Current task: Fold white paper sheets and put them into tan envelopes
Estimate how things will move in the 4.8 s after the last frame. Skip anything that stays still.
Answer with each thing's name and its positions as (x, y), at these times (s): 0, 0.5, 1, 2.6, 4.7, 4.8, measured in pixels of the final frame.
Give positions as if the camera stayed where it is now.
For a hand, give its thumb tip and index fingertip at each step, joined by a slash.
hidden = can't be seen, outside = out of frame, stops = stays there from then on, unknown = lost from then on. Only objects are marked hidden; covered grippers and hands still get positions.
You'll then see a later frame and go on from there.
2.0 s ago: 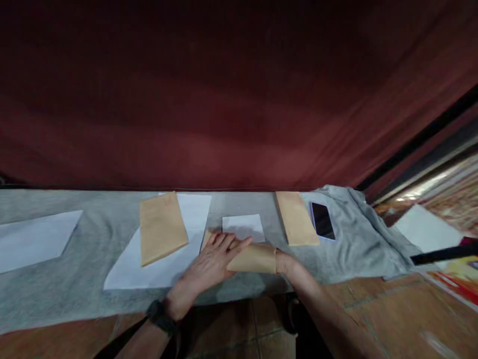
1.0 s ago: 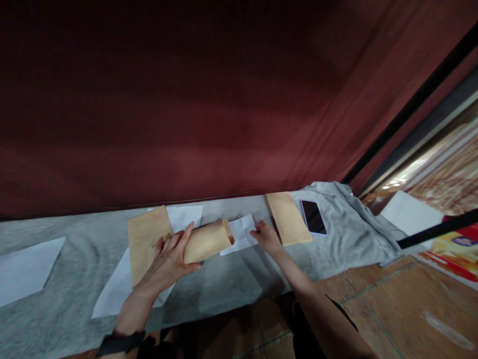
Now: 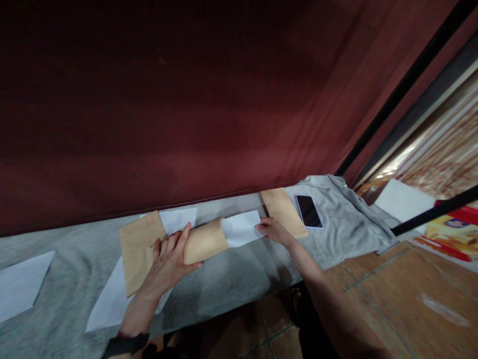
tan envelope: (193, 245) (205, 244) (213, 245) (216, 240) (231, 241) (230, 240)
left hand: (196, 258)/(188, 225) (210, 259)/(203, 224) (217, 260)/(211, 225) (219, 257)/(214, 226) (237, 224)/(238, 212) (239, 220)/(240, 208)
right hand: (256, 227)/(259, 233) (244, 227)/(245, 236) (238, 237)/(236, 243) unknown

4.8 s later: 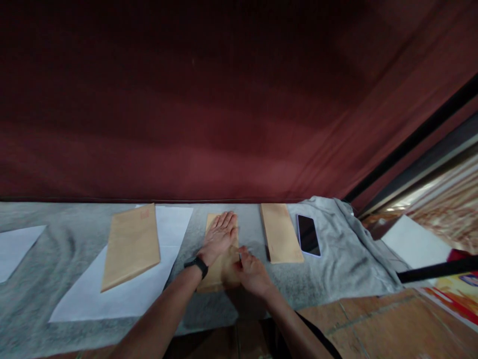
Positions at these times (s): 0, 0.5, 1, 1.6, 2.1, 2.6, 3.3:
left hand: (234, 230)/(238, 217) (235, 269)/(239, 249) (234, 299)/(239, 276) (221, 274)/(223, 252) (217, 258)/(220, 239) (223, 285)/(226, 257) (225, 289)/(233, 275)
right hand: (237, 265)/(237, 250) (242, 244)/(238, 244) (224, 249)/(221, 236) (227, 242)/(230, 226) (224, 267)/(226, 244) (221, 296)/(223, 261) (230, 237)/(232, 223)

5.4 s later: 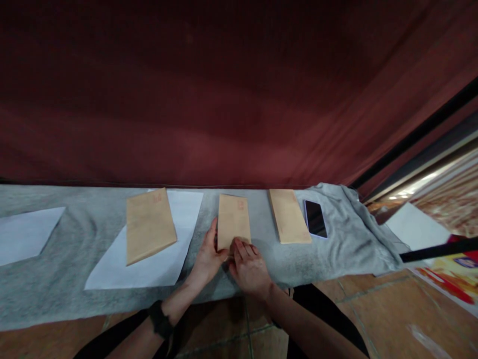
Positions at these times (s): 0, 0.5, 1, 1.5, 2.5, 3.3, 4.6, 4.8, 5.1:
tan envelope: (234, 224) (246, 207) (234, 221) (239, 227) stops
left hand: (227, 248)/(216, 219) (236, 235)/(235, 227) (231, 245)/(228, 226) (229, 247)/(226, 224) (242, 261)/(247, 242) (230, 244)/(239, 239) (254, 225)/(257, 212) (255, 233)/(259, 219) (259, 241)/(261, 224)
right hand: (230, 262)/(232, 243) (258, 221)/(244, 218) (252, 237)/(249, 228) (258, 240)/(252, 235) (243, 215)/(246, 202) (239, 241)/(241, 222) (251, 238)/(251, 256) (256, 227)/(254, 241) (262, 217)/(258, 224)

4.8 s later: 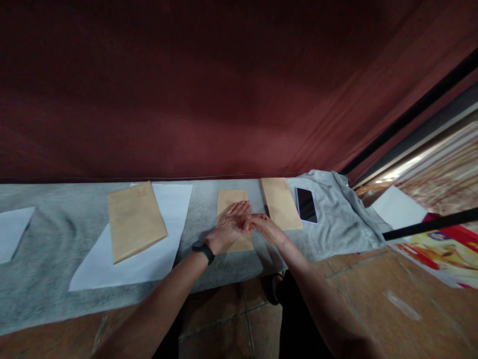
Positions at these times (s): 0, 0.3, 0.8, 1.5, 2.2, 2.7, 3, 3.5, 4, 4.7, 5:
left hand: (248, 223)/(251, 209) (252, 230)/(253, 214) (256, 247)/(255, 226) (263, 269)/(258, 241) (257, 291)/(259, 253) (253, 298)/(259, 256) (248, 301)/(259, 261) (236, 234)/(237, 221) (241, 227)/(237, 212) (239, 217)/(236, 203) (241, 218)/(242, 205)
right hand: (247, 217)/(246, 231) (254, 207)/(250, 214) (252, 205)/(249, 213) (239, 217)/(238, 204) (240, 224)/(239, 208) (238, 225)/(236, 209) (238, 217)/(241, 203) (238, 223)/(243, 207) (235, 235)/(237, 218) (242, 233)/(244, 218) (246, 229)/(246, 215)

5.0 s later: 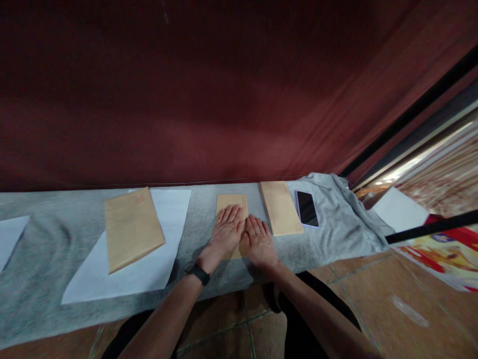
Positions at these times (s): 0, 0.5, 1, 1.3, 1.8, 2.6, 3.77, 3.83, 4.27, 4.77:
tan envelope: (232, 225) (232, 225) (232, 225) (233, 225) (233, 225) (232, 226) (210, 200) (209, 200) (228, 204) (230, 215)
left hand: (240, 223)/(242, 209) (242, 225)/(241, 210) (233, 230)/(231, 213) (229, 232)/(225, 215) (233, 230)/(231, 213) (238, 246)/(239, 229) (204, 208)/(206, 209) (205, 208)/(204, 208) (227, 231)/(222, 228) (226, 239)/(223, 235)
right hand: (246, 234)/(246, 220) (248, 233)/(248, 220) (239, 238)/(240, 222) (245, 235)/(244, 220) (240, 225)/(240, 211) (245, 229)/(247, 215) (249, 214)/(243, 211) (245, 215)/(239, 215) (240, 224)/(240, 223) (236, 243)/(230, 227)

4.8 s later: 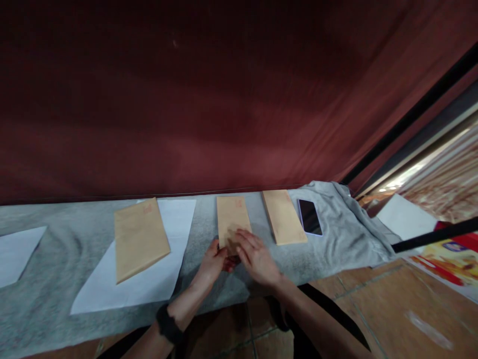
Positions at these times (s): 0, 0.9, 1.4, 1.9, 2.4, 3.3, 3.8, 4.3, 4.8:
left hand: (230, 248)/(228, 245) (243, 267)/(241, 243) (245, 282)/(244, 254) (242, 279)/(245, 253) (243, 277)/(243, 251) (239, 244)/(241, 229) (238, 248)/(240, 232) (226, 252)/(225, 231) unknown
right hand: (240, 252)/(234, 236) (239, 260)/(235, 242) (243, 243)/(243, 228) (233, 220)/(239, 209) (236, 230)/(239, 217) (242, 249)/(243, 233) (250, 249)/(245, 236) (252, 250)/(246, 237) (244, 261)/(239, 239)

